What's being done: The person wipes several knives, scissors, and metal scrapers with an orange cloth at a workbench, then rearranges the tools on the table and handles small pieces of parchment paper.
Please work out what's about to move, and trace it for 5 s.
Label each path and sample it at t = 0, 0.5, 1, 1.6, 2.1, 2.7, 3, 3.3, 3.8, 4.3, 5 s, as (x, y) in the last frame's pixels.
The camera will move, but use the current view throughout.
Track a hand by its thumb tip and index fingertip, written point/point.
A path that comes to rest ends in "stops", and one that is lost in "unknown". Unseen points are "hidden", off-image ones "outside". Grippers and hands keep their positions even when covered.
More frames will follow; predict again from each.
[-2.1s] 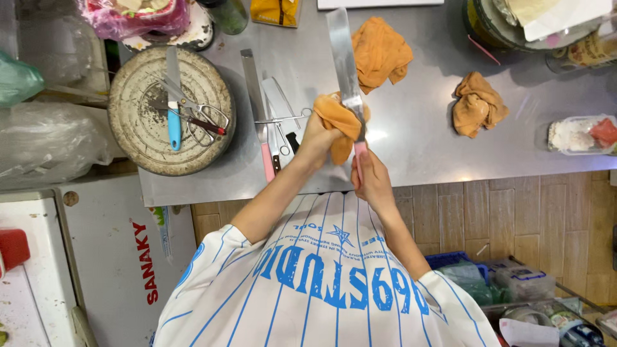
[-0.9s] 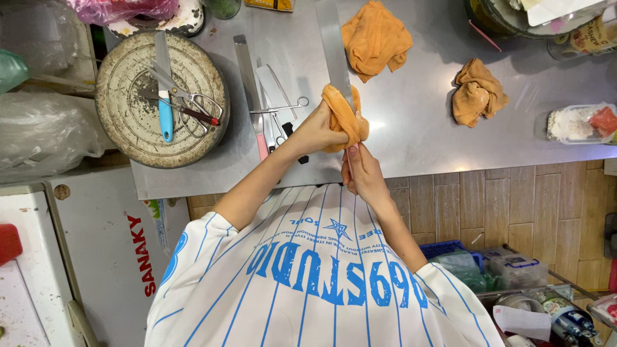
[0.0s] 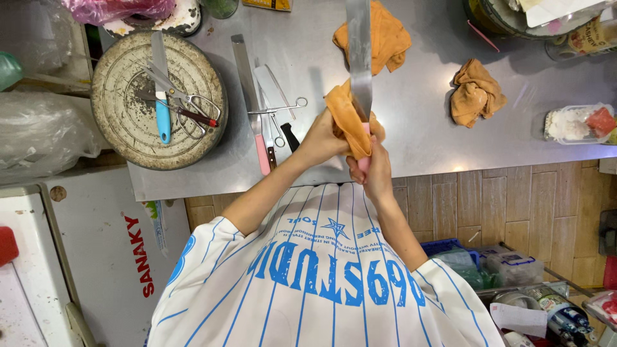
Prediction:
pink-handled icing spatula: (361, 82) (352, 70) (319, 104) (315, 118) (330, 115) (334, 127) (338, 135) (395, 114) (418, 97) stops
orange wiping cloth: (351, 118) (332, 107) (311, 79) (298, 76) (305, 83) (331, 79) (316, 57) (298, 59) (330, 123) (322, 126) (348, 106)
left hand: (359, 143)/(352, 111) (342, 122)/(332, 89) (314, 76)/(304, 51) (309, 83)/(297, 52) (307, 76)/(293, 52) (337, 73)/(329, 50) (317, 41)/(303, 26) (301, 68)/(306, 51) (321, 151)/(331, 125) (273, 128)/(286, 111) (240, 80)/(249, 72)
right hand: (378, 136)/(352, 139) (348, 145)/(351, 140) (344, 158)/(340, 169) (347, 161)/(340, 172) (349, 161)/(343, 172) (353, 163)/(344, 175) (353, 180)/(346, 189) (394, 155)/(397, 158) (397, 115)/(358, 108) (383, 119)/(369, 118) (453, 85)/(439, 77)

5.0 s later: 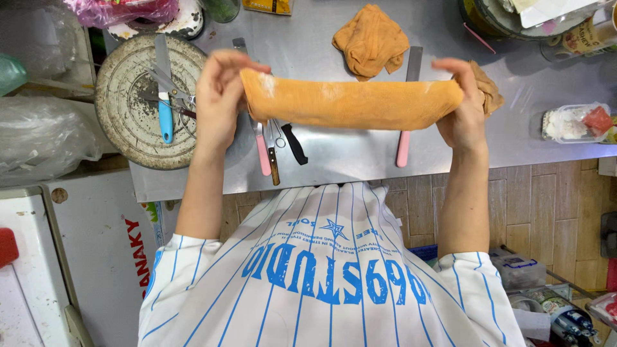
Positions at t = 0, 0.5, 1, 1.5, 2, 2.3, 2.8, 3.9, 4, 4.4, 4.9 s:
pink-handled icing spatula: (413, 77) (413, 77) (413, 77) (392, 111) (401, 75) (348, 61) (302, 48) (311, 32) (306, 34) (284, 39) (249, 44)
orange wiping cloth: (349, 103) (373, 127) (337, 130) (349, 149) (355, 101) (337, 113) (325, 97) (324, 121) (322, 117) (330, 108) (291, 31)
left hand: (243, 76)/(251, 68) (307, 104)/(319, 104) (332, 127)/(340, 123) (348, 145)/(364, 136) (361, 115)/(334, 86) (340, 128)/(341, 116) (341, 93)/(338, 88) (301, 120)/(334, 89) (303, 126)/(326, 88) (336, 107)/(333, 103) (273, 12)/(279, 17)
right hand: (453, 84)/(439, 77) (408, 95)/(364, 94) (405, 117)/(412, 105) (384, 153)/(377, 150) (363, 144)/(354, 151) (338, 141)/(335, 141) (327, 139)/(330, 134) (346, 122)/(349, 127) (347, 124)/(349, 129) (331, 133)/(325, 131) (337, 169)/(333, 181)

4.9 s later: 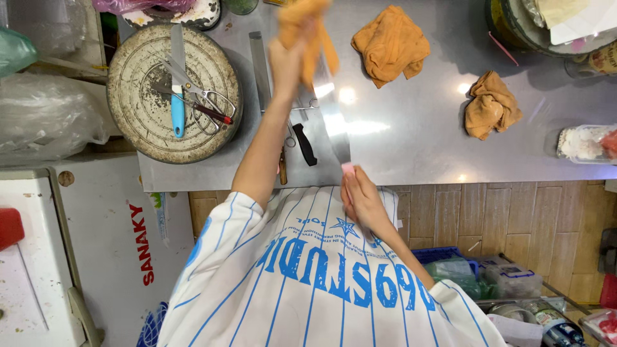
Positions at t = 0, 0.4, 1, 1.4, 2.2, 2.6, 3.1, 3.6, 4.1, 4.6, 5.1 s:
pink-handled icing spatula: (334, 118) (362, 86) (322, 106) (362, 111) (395, 93) (346, 86) (318, 92) (323, 94) (341, 89) (326, 92) (326, 93)
orange wiping cloth: (307, 31) (331, 89) (308, 60) (275, 41) (311, 124) (333, 119) (325, 121) (328, 120) (319, 118) (325, 116) (326, 117)
left hand: (289, 11)/(295, 15) (315, 91)/(335, 87) (320, 62)/(314, 54) (262, 37)/(278, 33) (310, 139)/(313, 120) (338, 140)/(335, 120) (338, 140)/(328, 100) (338, 145)/(333, 106) (331, 132)/(330, 114) (345, 132)/(337, 114) (341, 132)/(334, 111)
right hand: (348, 177)/(342, 189) (363, 148)/(366, 143) (330, 159)/(340, 161) (358, 178)/(366, 174) (375, 155)/(356, 132) (360, 146)/(341, 154) (343, 150)/(335, 156) (335, 169)/(346, 156) (367, 145)/(342, 149) (350, 145)/(335, 152) (350, 146)/(334, 156)

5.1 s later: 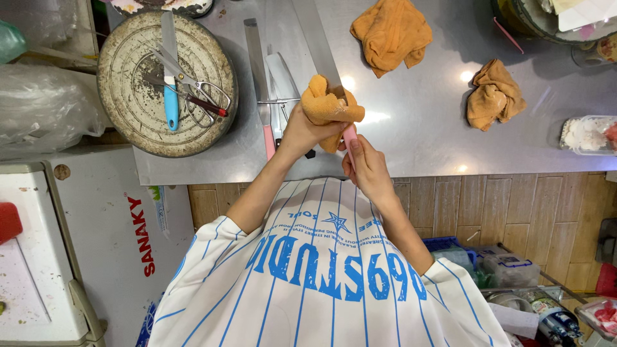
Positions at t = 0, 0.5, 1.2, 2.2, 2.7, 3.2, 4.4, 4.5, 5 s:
pink-handled icing spatula: (333, 82) (330, 83) (349, 83) (327, 113) (436, 102) (425, 108) stops
orange wiping cloth: (331, 108) (329, 109) (320, 103) (281, 30) (263, 119) (263, 160) (266, 158) (265, 156) (253, 162)
small steel scissors: (285, 99) (285, 99) (285, 99) (285, 99) (285, 99) (266, 98) (454, 88) (446, 85) (439, 108)
black-handled knife: (288, 101) (288, 101) (288, 101) (288, 101) (288, 101) (288, 101) (288, 101) (288, 101) (269, 103)
left hand: (346, 124)/(340, 101) (345, 124)/(339, 104) (335, 119)/(332, 94) (287, 26)/(283, 14) (249, 116)/(256, 101) (235, 159)/(258, 147) (239, 151)/(262, 139) (236, 151)/(260, 139) (219, 162)/(248, 148)
right hand: (355, 138)/(339, 148) (350, 140)/(339, 152) (374, 139)/(354, 154) (363, 176)/(353, 188) (413, 148)/(431, 144) (285, 118)/(291, 95) (451, 96)/(463, 86) (438, 96)/(454, 82) (303, 136)/(301, 108)

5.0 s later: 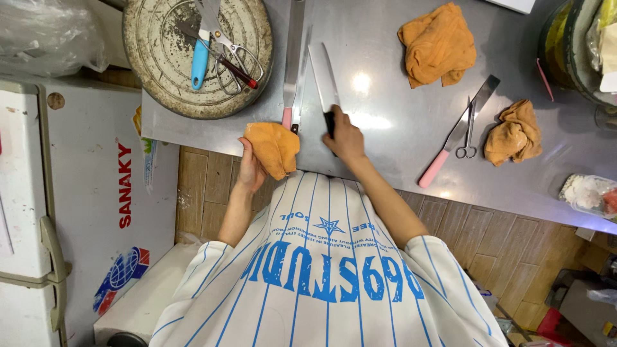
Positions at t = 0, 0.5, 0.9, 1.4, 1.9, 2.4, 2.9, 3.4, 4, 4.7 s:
orange wiping cloth: (273, 147) (293, 138) (266, 149) (271, 150) (358, 128) (369, 99) (286, 150) (258, 171) (334, 150) (391, 158)
black-handled knife: (327, 97) (460, 151) (457, 130) stops
thin wooden-handled knife: (299, 89) (299, 89) (299, 89) (306, 95) (367, 99) (405, 171) (471, 121) (488, 129) stops
pink-handled offset spatula: (291, 69) (291, 69) (291, 69) (291, 69) (291, 69) (291, 69) (291, 69) (300, 81) (349, 123) (409, 137)
left hand: (240, 139)/(270, 132) (264, 123)/(294, 115) (232, 139)/(263, 131) (267, 156)/(266, 136) (368, 143)/(359, 113) (384, 107)/(372, 84) (278, 151)/(282, 134) (248, 181)/(261, 166) (330, 165)/(339, 153) (394, 176)/(395, 164)
right hand: (329, 135)/(335, 106) (433, 183)/(453, 166) (347, 135)/(347, 125) (317, 134)/(329, 123) (364, 156)/(365, 157) (417, 221)/(422, 215) (458, 158)/(472, 151) (288, 132)/(307, 121) (335, 185)/(330, 191) (396, 200)/(397, 200)

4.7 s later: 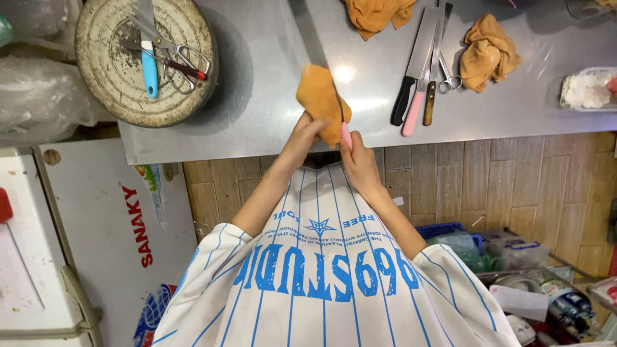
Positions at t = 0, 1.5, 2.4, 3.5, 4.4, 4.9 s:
orange wiping cloth: (323, 100) (323, 92) (340, 98) (273, 148) (317, 78) (340, 133)
pink-handled offset spatula: (326, 69) (319, 70) (428, 47) (400, 37) stops
left hand: (330, 115)/(333, 107) (347, 103)/(337, 93) (343, 91)/(339, 76) (205, 130)/(221, 122) (217, 149)/(233, 143) (214, 165)/(228, 159)
right hand: (342, 139)/(346, 142) (350, 140)/(348, 147) (411, 107)/(429, 86) (292, 150)/(270, 149) (294, 105)/(294, 91) (347, 140)/(332, 123)

